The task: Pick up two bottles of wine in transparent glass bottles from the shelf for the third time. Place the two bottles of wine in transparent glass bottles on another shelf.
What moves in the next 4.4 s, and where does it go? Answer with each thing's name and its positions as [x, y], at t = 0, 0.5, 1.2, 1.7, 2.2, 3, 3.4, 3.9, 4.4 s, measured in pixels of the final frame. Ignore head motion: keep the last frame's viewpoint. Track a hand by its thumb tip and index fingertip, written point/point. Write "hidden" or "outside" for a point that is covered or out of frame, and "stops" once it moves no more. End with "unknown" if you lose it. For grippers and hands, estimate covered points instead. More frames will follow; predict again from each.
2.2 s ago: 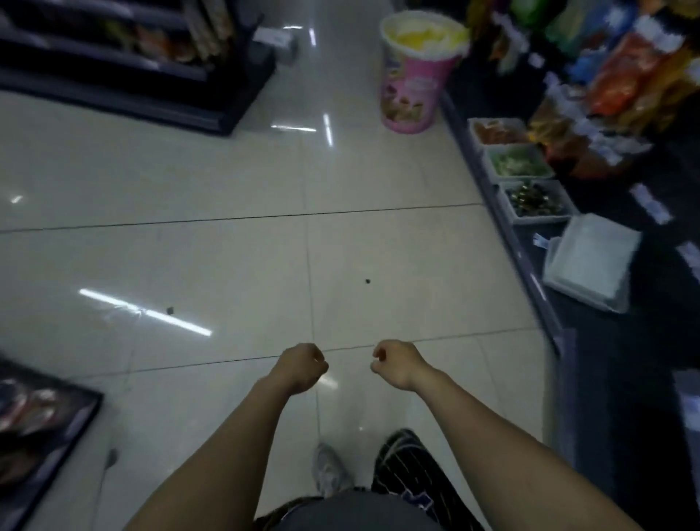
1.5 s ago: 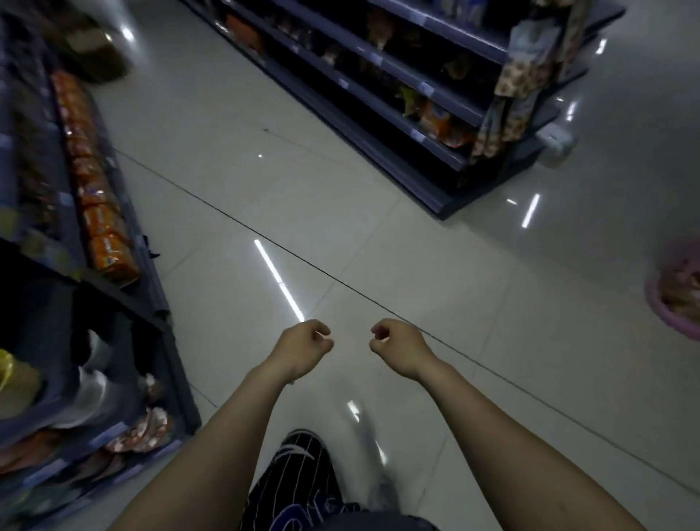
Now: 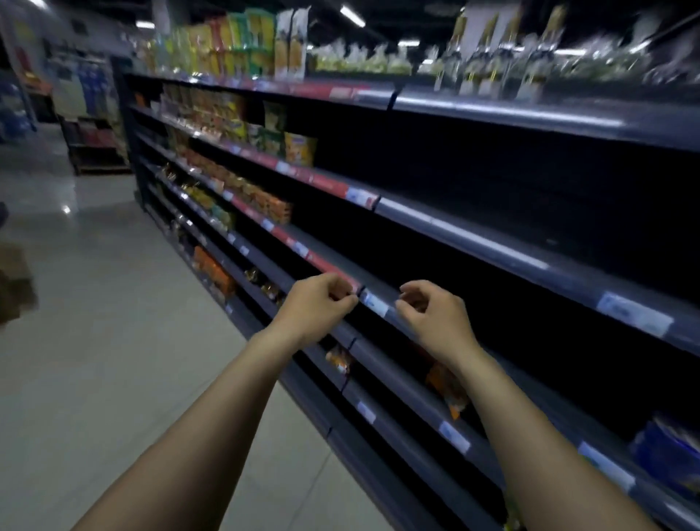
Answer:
small clear glass bottle with gold cap: [501, 61] [501, 61] [504, 69] [510, 68] [592, 29] hidden hidden hidden hidden
small clear glass bottle with gold cap: [539, 60] [539, 60] [543, 68] [546, 65] [658, 15] hidden hidden hidden hidden
left hand: [357, 295]/[351, 292] [443, 104]/[440, 104] [521, 43]/[505, 45] [523, 57]/[508, 42] [603, 16]/outside unknown
right hand: [398, 303]/[398, 292] [476, 111]/[483, 103] [524, 46]/[554, 42] [527, 47]/[544, 63] outside/[656, 18] unknown

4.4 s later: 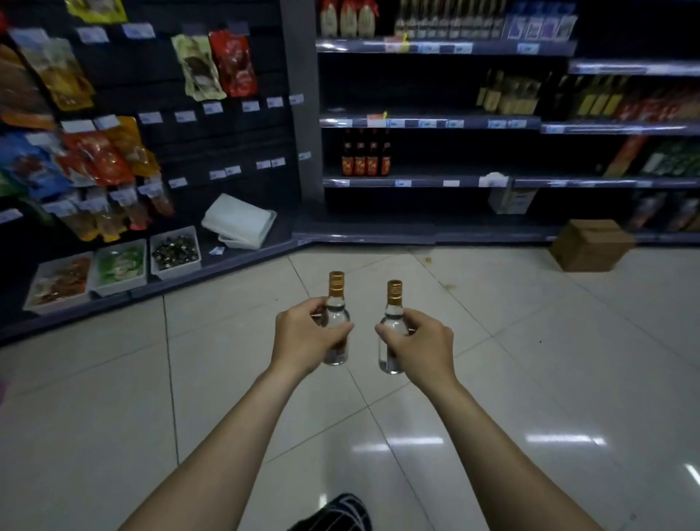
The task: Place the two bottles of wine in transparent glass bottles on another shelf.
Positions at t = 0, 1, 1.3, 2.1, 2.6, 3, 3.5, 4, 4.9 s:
small clear glass bottle with gold cap: [336, 323] [460, 141] [466, 115] [476, 13] [473, 21] [475, 18] [470, 20] [470, 18] hidden
small clear glass bottle with gold cap: [393, 332] [482, 145] [485, 117] [488, 22] [486, 19] [485, 20] [480, 21] [479, 21] hidden
left hand: [353, 325]/[342, 307] [467, 145]/[460, 137] [472, 119]/[465, 112] [483, 13]/[479, 6] [480, 19]/[472, 15] [480, 20]/[467, 5] [471, 32]/[462, 30] [469, 29]/[462, 25] [467, 136]/[451, 135]
right hand: [379, 326]/[387, 329] [473, 145]/[477, 142] [478, 117]/[481, 116] [483, 20]/[486, 18] [480, 18]/[485, 18] [482, 20]/[488, 13] [476, 29]/[482, 20] [477, 28]/[486, 18] [474, 132]/[468, 131]

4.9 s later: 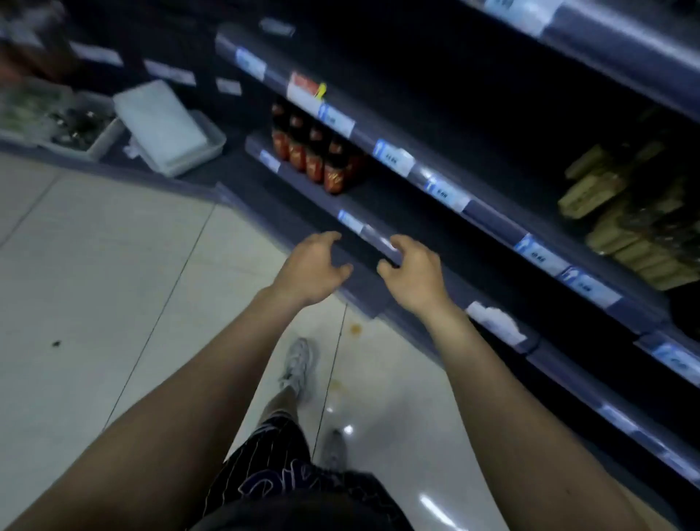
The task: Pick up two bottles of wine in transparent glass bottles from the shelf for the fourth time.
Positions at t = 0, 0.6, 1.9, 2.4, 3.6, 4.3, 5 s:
left hand: [350, 267]/[334, 236] [33, 485]/[15, 458] outside unknown
right hand: [383, 265]/[391, 246] [76, 449]/[94, 406] outside unknown

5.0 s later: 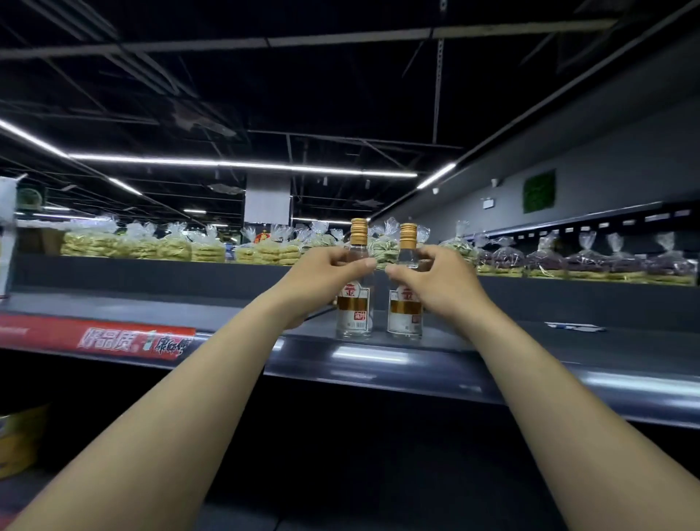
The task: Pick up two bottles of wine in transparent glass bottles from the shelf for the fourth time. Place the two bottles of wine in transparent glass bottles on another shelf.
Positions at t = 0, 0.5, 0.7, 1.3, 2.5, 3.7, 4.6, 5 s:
small clear glass bottle with gold cap: [355, 282] [385, 266] [459, 255] hidden hidden hidden hidden hidden
small clear glass bottle with gold cap: [406, 287] [443, 267] [552, 260] hidden hidden hidden hidden hidden
left hand: [375, 260]/[374, 262] [403, 257]/[393, 257] [499, 246]/[475, 245] unknown
right hand: [383, 266]/[401, 265] [423, 259]/[440, 270] [527, 252]/[542, 261] unknown

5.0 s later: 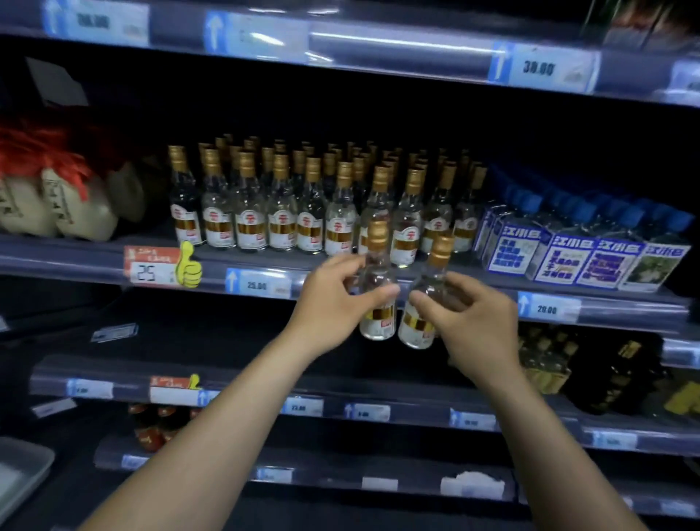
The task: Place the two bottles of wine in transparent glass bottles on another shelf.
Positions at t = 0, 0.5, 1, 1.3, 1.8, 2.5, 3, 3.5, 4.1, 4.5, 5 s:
small clear glass bottle with gold cap: [377, 287] [466, 226] [456, 222] [457, 221] [447, 220] [446, 220] [440, 222] [440, 225] [441, 225] [432, 205] [432, 205]
small clear glass bottle with gold cap: [425, 297] [487, 229] [476, 234] [476, 233] [470, 229] [470, 225] [459, 218] stops
left hand: [395, 287]/[392, 270] [471, 221]/[444, 203] [460, 223]/[428, 214] [456, 227]/[432, 216] [438, 245]/[427, 220] [431, 243]/[421, 221] [429, 248]/[405, 241] [427, 250]/[406, 243] [425, 250]/[408, 241] [349, 247]/[328, 243] [362, 245]/[335, 244]
right hand: [411, 296]/[424, 276] [473, 223]/[480, 212] [464, 231]/[472, 237] [463, 233]/[481, 238] [456, 246]/[476, 220] [468, 228]/[492, 206] [439, 180]/[436, 162] [435, 180]/[440, 167] [434, 179]/[441, 159] [402, 209]/[413, 206] [371, 243]/[384, 247]

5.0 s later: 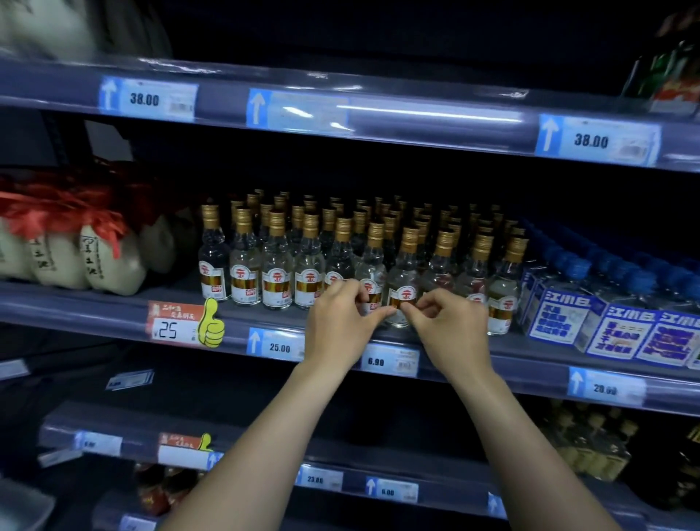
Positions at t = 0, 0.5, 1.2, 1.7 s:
left hand: [394, 308]/[365, 306] [279, 290]/[261, 293] [276, 289]/[265, 284] [279, 290]/[262, 286]
right hand: [403, 305]/[417, 310] [360, 330]/[369, 340] [341, 336]/[352, 339] [277, 215]/[289, 202]

